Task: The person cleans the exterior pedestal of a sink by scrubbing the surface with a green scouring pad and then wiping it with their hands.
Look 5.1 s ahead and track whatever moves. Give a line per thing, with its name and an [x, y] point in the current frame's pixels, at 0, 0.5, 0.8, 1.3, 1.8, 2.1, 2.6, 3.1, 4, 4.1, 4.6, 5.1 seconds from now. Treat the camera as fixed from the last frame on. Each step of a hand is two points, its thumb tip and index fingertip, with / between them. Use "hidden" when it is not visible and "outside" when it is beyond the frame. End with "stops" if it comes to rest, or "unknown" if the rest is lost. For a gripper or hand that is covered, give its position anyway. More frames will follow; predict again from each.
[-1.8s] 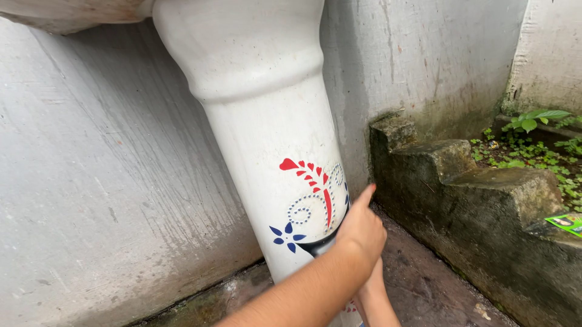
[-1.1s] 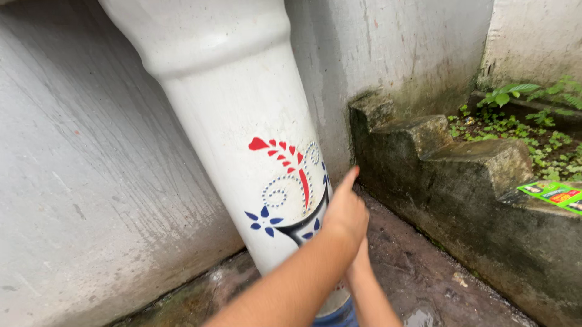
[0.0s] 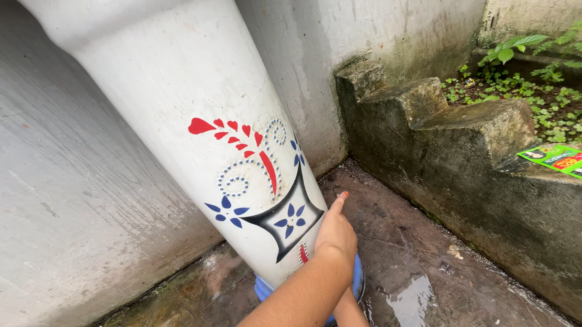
left hand: [342, 257]/[337, 238] [346, 253]/[338, 235] [338, 230]/[327, 217] [350, 255]/[332, 238] [358, 259]/[342, 238] [337, 215]/[330, 195] [339, 232]/[331, 213] [343, 272]/[341, 227] [295, 207]/[303, 155] [290, 193]/[305, 131] [266, 154]/[268, 92] [186, 153]/[158, 88]
right hand: [311, 229]/[328, 208] [316, 238]/[335, 220] [313, 217]/[331, 198] [308, 246]/[329, 226] [322, 248]/[342, 229] [310, 213]/[332, 191] [303, 206]/[327, 182] [288, 182]/[315, 151] [287, 185]/[311, 148] [300, 169]/[310, 140] [246, 153]/[268, 103] [162, 141]/[174, 50]

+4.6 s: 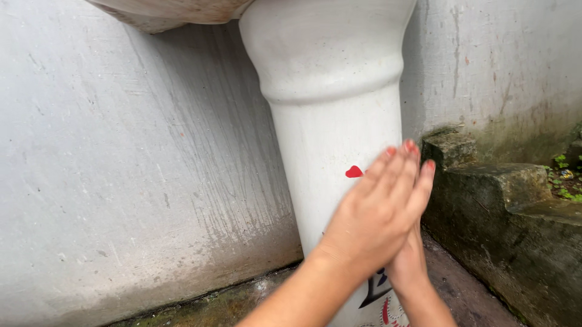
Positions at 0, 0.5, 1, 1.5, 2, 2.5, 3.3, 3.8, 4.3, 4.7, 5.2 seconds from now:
green scouring pad: hidden [379, 149] [379, 143] [404, 162] [400, 179] [404, 189] [412, 215] [416, 229] hidden hidden hidden
left hand: [409, 215]/[426, 168] [349, 199]/[351, 151] [352, 210]/[334, 157] [353, 203]/[334, 154] [358, 207]/[338, 158] [394, 205]/[405, 163] [424, 250]/[415, 207] [401, 241]/[412, 195] [423, 245]/[407, 220] [429, 257]/[415, 241] [441, 263]/[425, 223]
right hand: [385, 208]/[404, 170] [349, 190]/[378, 130] [359, 186]/[385, 118] [443, 175]/[424, 140] [452, 196]/[418, 156] [439, 192]/[413, 160] [463, 205]/[414, 185] [452, 214]/[409, 196] [450, 223]/[406, 208] [442, 214]/[407, 201] [416, 206]/[397, 195]

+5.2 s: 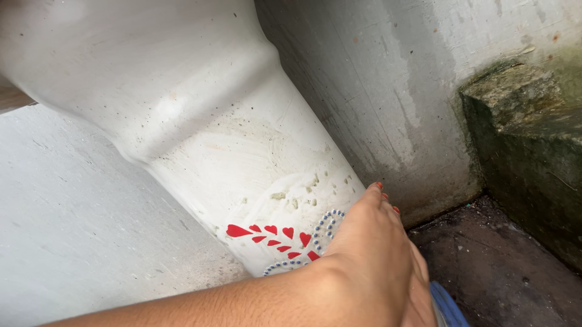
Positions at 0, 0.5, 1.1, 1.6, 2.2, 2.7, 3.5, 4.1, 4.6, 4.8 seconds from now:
green scouring pad: hidden [391, 225] [375, 244] hidden hidden hidden [421, 288] hidden hidden hidden
left hand: [395, 303]/[398, 234] [370, 282]/[378, 192] [366, 269]/[364, 203] [366, 257]/[366, 195] [360, 259]/[357, 212] [361, 245]/[350, 212] [374, 245]/[363, 214] [413, 266]/[407, 256] [424, 292]/[431, 276] [416, 299]/[421, 278]
right hand: [380, 213]/[375, 189] [397, 225]/[395, 195] [383, 222]/[377, 189] [383, 234]/[381, 199] [411, 259]/[407, 239] [404, 251]/[397, 231] [420, 293]/[429, 262] [429, 266]/[420, 245] [410, 277]/[420, 261] [424, 260]/[421, 247]

